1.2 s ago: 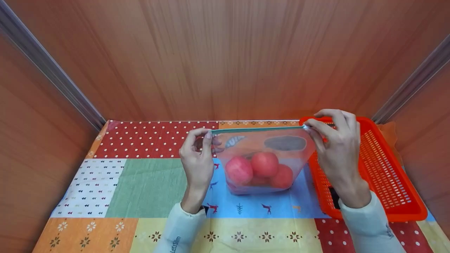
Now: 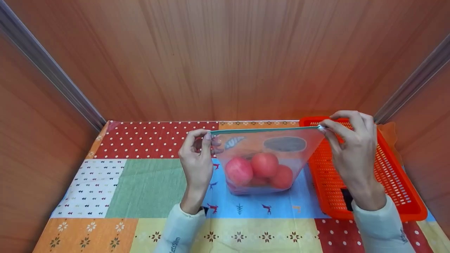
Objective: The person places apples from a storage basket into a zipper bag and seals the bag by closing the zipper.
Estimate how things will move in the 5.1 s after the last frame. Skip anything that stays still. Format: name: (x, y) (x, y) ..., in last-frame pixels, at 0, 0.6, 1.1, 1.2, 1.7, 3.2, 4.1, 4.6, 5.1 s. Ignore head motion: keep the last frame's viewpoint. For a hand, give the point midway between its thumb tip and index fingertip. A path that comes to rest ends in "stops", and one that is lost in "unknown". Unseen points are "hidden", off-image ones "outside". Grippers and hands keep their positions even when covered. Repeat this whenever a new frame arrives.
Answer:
clear zipper bag with apples: (263, 160) (264, 162) (265, 167) (264, 169) (264, 175) (264, 207) (263, 215) stops
left hand: (208, 134) (208, 136) (208, 143) (209, 145) (209, 156) (219, 205) (224, 208) (224, 177) (228, 182)
right hand: (317, 125) (324, 128) (322, 144) (322, 148) (314, 169) (314, 231) (296, 220) (286, 186) (289, 183)

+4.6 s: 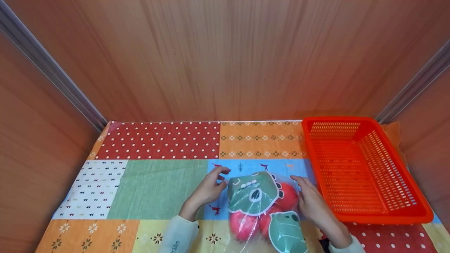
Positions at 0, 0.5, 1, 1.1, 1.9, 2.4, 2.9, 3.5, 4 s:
clear zipper bag with apples: (266, 216) (266, 217) (265, 216) (265, 216) (260, 209) (258, 199) (259, 191) stops
left hand: (227, 178) (230, 182) (225, 183) (225, 184) (219, 173) (217, 156) (218, 148) (220, 148) unknown
right hand: (289, 187) (292, 184) (290, 186) (289, 186) (287, 173) (284, 158) (281, 151) (278, 151) unknown

